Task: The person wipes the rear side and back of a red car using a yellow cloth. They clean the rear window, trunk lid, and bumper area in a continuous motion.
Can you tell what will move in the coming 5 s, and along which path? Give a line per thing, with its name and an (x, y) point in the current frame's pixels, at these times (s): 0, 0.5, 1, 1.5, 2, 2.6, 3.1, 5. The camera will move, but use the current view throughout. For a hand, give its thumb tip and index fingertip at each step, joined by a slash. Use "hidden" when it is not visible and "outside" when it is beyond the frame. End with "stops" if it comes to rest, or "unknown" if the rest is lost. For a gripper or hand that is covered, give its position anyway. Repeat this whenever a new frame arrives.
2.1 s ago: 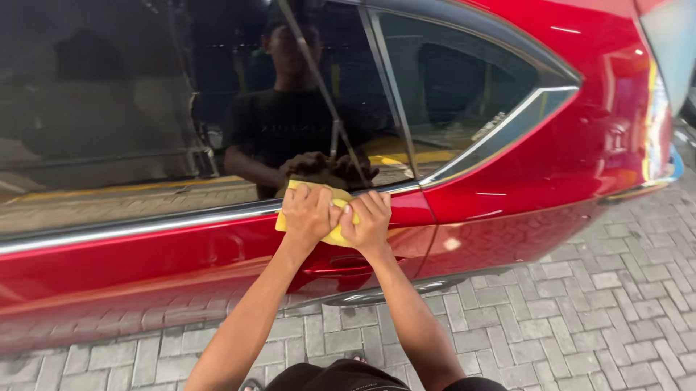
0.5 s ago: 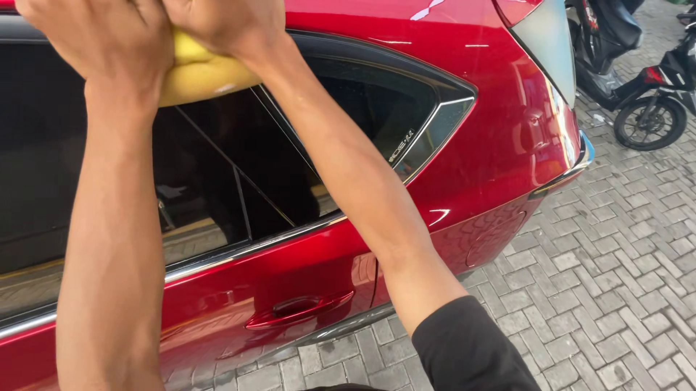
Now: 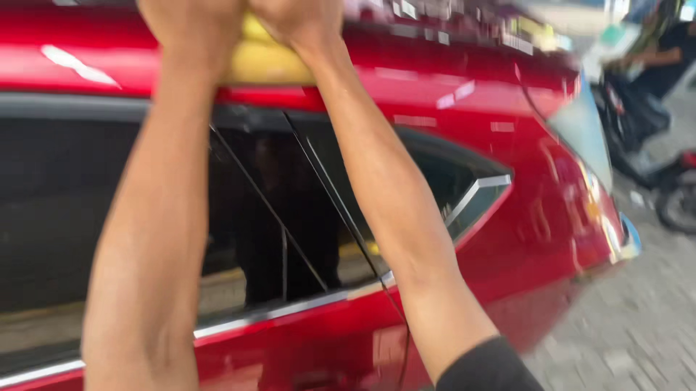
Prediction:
yellow cloth: hidden (259, 30) (267, 64) (283, 167) (330, 273) (341, 298) (347, 282) (343, 78)

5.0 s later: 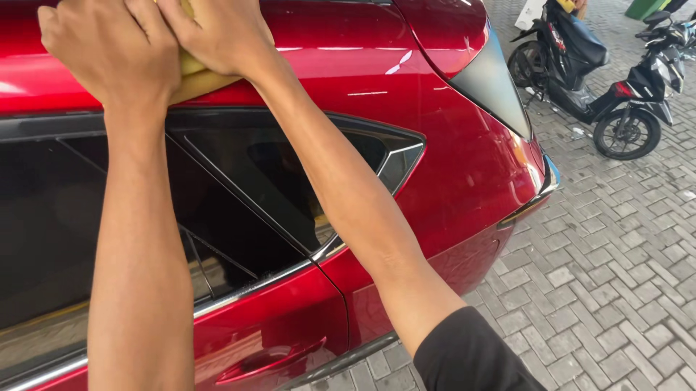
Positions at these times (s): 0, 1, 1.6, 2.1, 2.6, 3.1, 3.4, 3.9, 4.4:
yellow cloth: (194, 60) (241, 153) (277, 196) (310, 247) (310, 249) (310, 194) (307, 105) (302, 22) (306, 28)
left hand: outside/(122, 9) (227, 138)/(214, 152) (268, 193)/(261, 199) (302, 248)/(299, 250) (305, 258)/(301, 260) (300, 203)/(291, 206) (286, 98)/(273, 113) outside outside
right hand: outside/(181, 20) (230, 143)/(240, 136) (268, 196)/(276, 186) (308, 250)/(314, 240) (314, 260)/(315, 245) (316, 201)/(320, 193) (315, 93)/(316, 89) outside outside

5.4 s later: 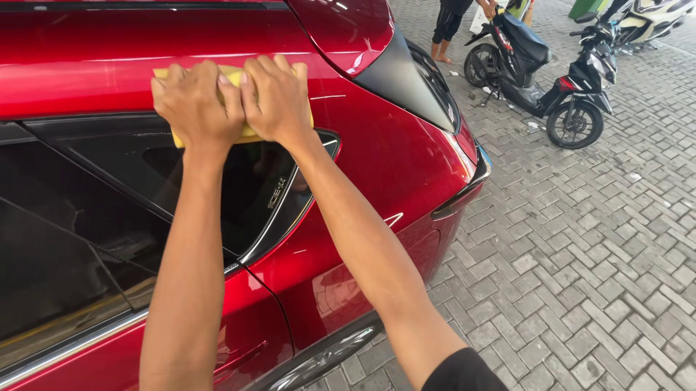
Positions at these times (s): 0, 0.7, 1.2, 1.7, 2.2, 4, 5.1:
yellow cloth: (233, 103) (288, 211) (309, 256) (317, 253) (319, 155) (301, 32) (333, 126)
left hand: (223, 69)/(216, 91) (291, 204)/(285, 208) (306, 254)/(302, 258) (313, 250)/(308, 251) (317, 155)/(309, 158) outside (348, 109)/(329, 97)
right hand: (237, 73)/(245, 85) (291, 204)/(297, 200) (314, 255)/(319, 251) (324, 249)/(326, 247) (328, 155)/(330, 149) outside/(302, 0) (340, 107)/(338, 105)

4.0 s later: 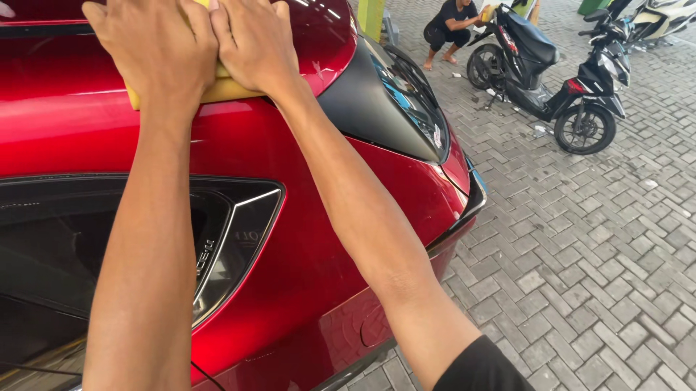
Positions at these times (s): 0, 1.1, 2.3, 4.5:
yellow cloth: (215, 65) (257, 188) (306, 257) (362, 82)
left hand: outside (275, 167)/(249, 152) (307, 253)/(297, 252) unknown
right hand: (215, 4)/(215, 23) (258, 169)/(264, 159) (308, 250)/(313, 242) (373, 41)/(363, 51)

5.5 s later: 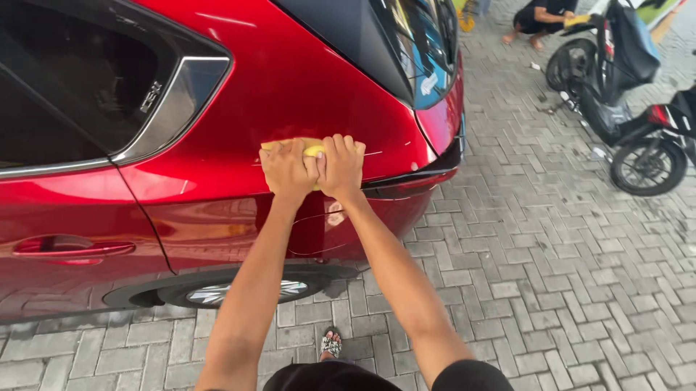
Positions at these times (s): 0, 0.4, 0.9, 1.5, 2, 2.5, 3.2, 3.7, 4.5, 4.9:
yellow cloth: (311, 159) (347, 167) (311, 57) (218, 167) (280, 218) (343, 203) (241, 170) (211, 198) (289, 229) (330, 217)
left hand: (313, 153)/(307, 149) (358, 155)/(350, 153) (305, 40)/(297, 41) (178, 171)/(176, 187) (270, 228)/(265, 228) (342, 198)/(338, 201) (213, 176)/(212, 177) (155, 225)/(177, 227) (280, 240)/(280, 239) (324, 213)/(323, 214)
right hand: (314, 151)/(321, 149) (360, 153)/(361, 155) (318, 36)/(327, 41) (179, 177)/(187, 163) (269, 231)/(275, 216) (344, 198)/(348, 197) (216, 166)/(229, 161) (176, 213)/(186, 206) (289, 238)/(296, 233) (329, 212)/(337, 213)

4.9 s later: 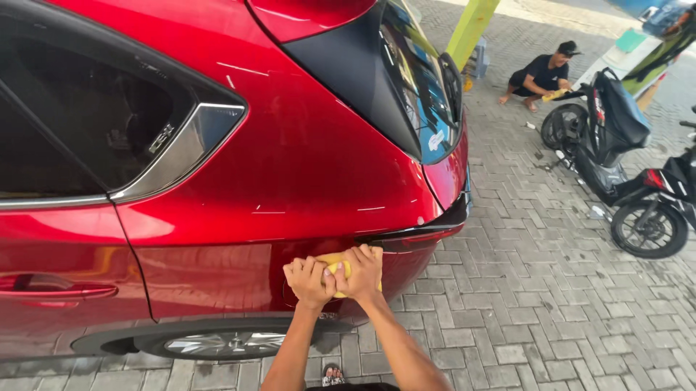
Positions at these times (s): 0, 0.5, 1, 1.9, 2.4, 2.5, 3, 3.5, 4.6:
yellow cloth: (337, 272) (300, 238) (222, 256) (278, 302) (360, 287) (371, 286) (400, 253) (328, 209) (213, 268)
left hand: (331, 268)/(330, 268) (285, 239)/(284, 240) (182, 267)/(179, 275) (272, 307)/(268, 307) (370, 282)/(362, 283) (384, 276)/(375, 279) (416, 251)/(399, 257) (315, 190)/(308, 199) (162, 293)/(168, 296)
right hand: (336, 267)/(344, 267) (295, 235)/(305, 235) (180, 273)/(190, 260) (278, 309)/(289, 303) (365, 283)/(367, 278) (378, 278)/(379, 274) (408, 242)/(410, 249) (319, 182)/(328, 186) (146, 300)/(167, 291)

